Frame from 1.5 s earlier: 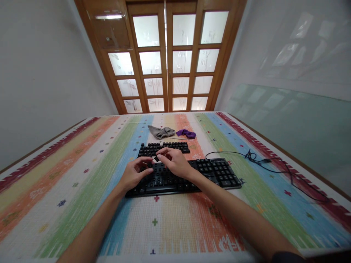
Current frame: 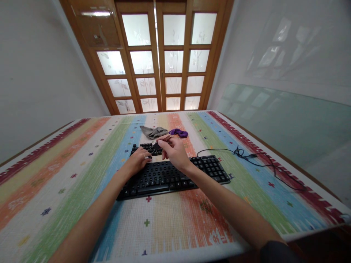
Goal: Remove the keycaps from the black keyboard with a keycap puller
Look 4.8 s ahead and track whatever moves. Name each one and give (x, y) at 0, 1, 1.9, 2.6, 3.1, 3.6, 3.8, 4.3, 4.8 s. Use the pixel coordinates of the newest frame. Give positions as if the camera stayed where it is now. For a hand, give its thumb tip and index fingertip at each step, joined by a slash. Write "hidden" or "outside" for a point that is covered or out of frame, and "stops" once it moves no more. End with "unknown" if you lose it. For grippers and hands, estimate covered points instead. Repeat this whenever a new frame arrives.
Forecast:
keycap puller: (163, 140) (162, 141) (156, 149) (152, 162) (153, 166) (157, 169) (157, 170) (149, 170) (145, 164)
black keycap: (149, 157) hidden hidden (131, 161) stops
left hand: (151, 159)/(152, 160) (147, 159)/(149, 158) (144, 160)/(146, 158) (146, 178)/(149, 180) (141, 174)/(146, 176) (138, 177)/(145, 176) (138, 178)/(145, 179) (138, 181)/(141, 187) (138, 182)/(143, 183)
right hand: (158, 141)/(157, 143) (158, 143)/(156, 145) (152, 156)/(154, 160) (144, 172)/(148, 175) (141, 176)/(149, 178) (145, 179)/(151, 181) (144, 180)/(150, 182) (138, 180)/(145, 183) (136, 170)/(145, 176)

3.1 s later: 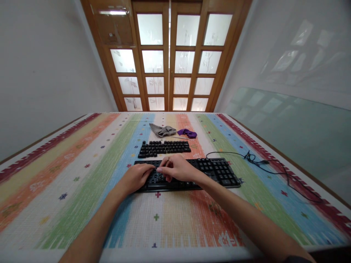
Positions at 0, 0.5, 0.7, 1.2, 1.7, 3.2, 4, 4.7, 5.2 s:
keycap puller: (165, 162) (169, 166) (168, 167) (160, 167) (157, 160) (158, 160) (160, 158) (167, 154) (171, 161)
left hand: (151, 170)/(156, 172) (148, 172)/(154, 172) (148, 174)/(155, 175) (148, 176)/(150, 182) (148, 177)/(153, 178) (153, 173)/(153, 176) (124, 168)/(124, 172) (151, 173)/(157, 165) (162, 178)/(162, 169)
right hand: (154, 171)/(161, 174) (158, 175)/(162, 177) (156, 176)/(161, 178) (150, 175)/(156, 179) (148, 165)/(156, 172) (150, 166)/(156, 172) (152, 163)/(158, 170) (159, 155)/(161, 161) (166, 163)/(166, 167)

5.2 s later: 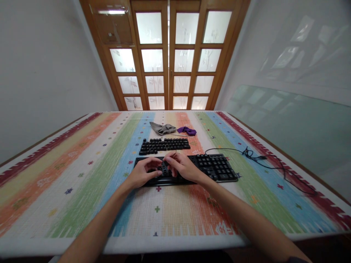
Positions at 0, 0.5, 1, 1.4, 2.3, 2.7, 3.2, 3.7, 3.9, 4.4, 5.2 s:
keycap puller: (170, 156) (177, 158) (184, 154) (186, 153) (186, 153) (185, 153) (185, 153) (184, 154) (184, 154) (182, 157) (172, 160)
black keycap: (163, 163) (163, 166) (159, 150) stops
left hand: (162, 173)/(161, 165) (163, 169)/(163, 165) (158, 152)/(161, 150) (159, 154)/(162, 153) (159, 153)/(161, 154) (159, 152)/(160, 153) (160, 152)/(162, 154) (160, 152)/(162, 154) (158, 153)/(163, 149) (150, 153)/(153, 153) (162, 190)/(163, 160)
right hand: (166, 158)/(165, 163) (172, 159)/(171, 162) (179, 153)/(177, 159) (180, 153)/(178, 159) (181, 154)/(178, 159) (180, 154)/(178, 159) (179, 155)/(178, 159) (179, 156)/(178, 162) (179, 156)/(178, 161) (176, 159)/(176, 164) (165, 162)/(167, 168)

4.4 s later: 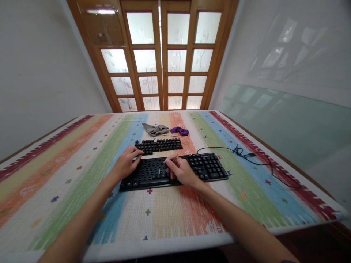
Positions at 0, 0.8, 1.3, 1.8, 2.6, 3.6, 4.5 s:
keycap puller: (172, 159) (162, 162) (156, 165) (149, 163) (162, 155) (169, 162) (178, 156)
black keycap: hidden hidden hidden hidden (156, 163) (153, 169) (164, 159)
left hand: (141, 156)/(144, 155) (153, 192)/(155, 162) (151, 195)/(151, 171) (152, 195)/(154, 170) (154, 191)/(153, 169) (156, 173)/(154, 167) (164, 162)/(164, 159)
right hand: (166, 161)/(167, 166) (155, 164)/(158, 170) (148, 171)/(153, 176) (142, 169)/(146, 174) (155, 154)/(157, 163) (169, 163)/(164, 165) (176, 157)/(171, 158)

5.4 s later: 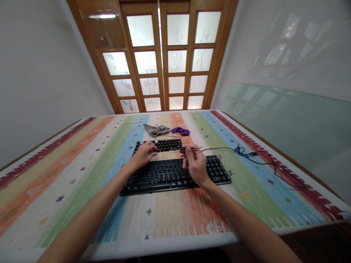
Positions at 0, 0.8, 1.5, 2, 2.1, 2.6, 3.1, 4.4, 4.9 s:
keycap puller: (192, 149) (192, 149) (192, 149) (172, 164) (172, 164) (169, 166) (158, 165) (170, 162) (178, 157)
left hand: (158, 153)/(156, 153) (157, 156)/(156, 157) (154, 156)/(154, 152) (156, 173)/(158, 170) (155, 173)/(158, 171) (153, 175)/(158, 171) (154, 175)/(160, 169) (160, 179)/(162, 169) (158, 170)/(159, 167)
right hand: (188, 147)/(183, 149) (187, 148)/(183, 150) (186, 148)/(182, 151) (164, 167)/(166, 174) (164, 167)/(168, 177) (160, 170)/(163, 176) (152, 173)/(158, 177) (166, 166)/(164, 167) (174, 161)/(172, 162)

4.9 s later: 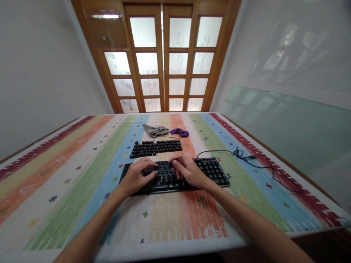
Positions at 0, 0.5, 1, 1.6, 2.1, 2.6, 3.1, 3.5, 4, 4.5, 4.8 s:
keycap puller: (177, 159) (187, 159) (186, 160) (186, 160) (184, 162) (173, 169) (151, 171) (160, 156) (171, 154) (176, 155) (178, 155)
black keycap: (156, 168) (160, 154) stops
left hand: (156, 171)/(157, 168) (158, 156)/(161, 156) (157, 155)/(158, 155) (158, 155)/(160, 153) (158, 155)/(162, 154) (156, 166)/(160, 165) (155, 171)/(160, 168) (157, 170)/(159, 168) (165, 170)/(166, 165) (166, 174)/(164, 167) (166, 172)/(163, 167)
right hand: (172, 162)/(170, 163) (182, 159)/(178, 162) (181, 162)/(176, 164) (181, 162)/(176, 164) (179, 164)/(175, 166) (168, 172)/(169, 179) (148, 179)/(154, 182) (155, 160)/(159, 167) (167, 154)/(165, 159) (173, 155)/(170, 161) (176, 155)/(173, 160)

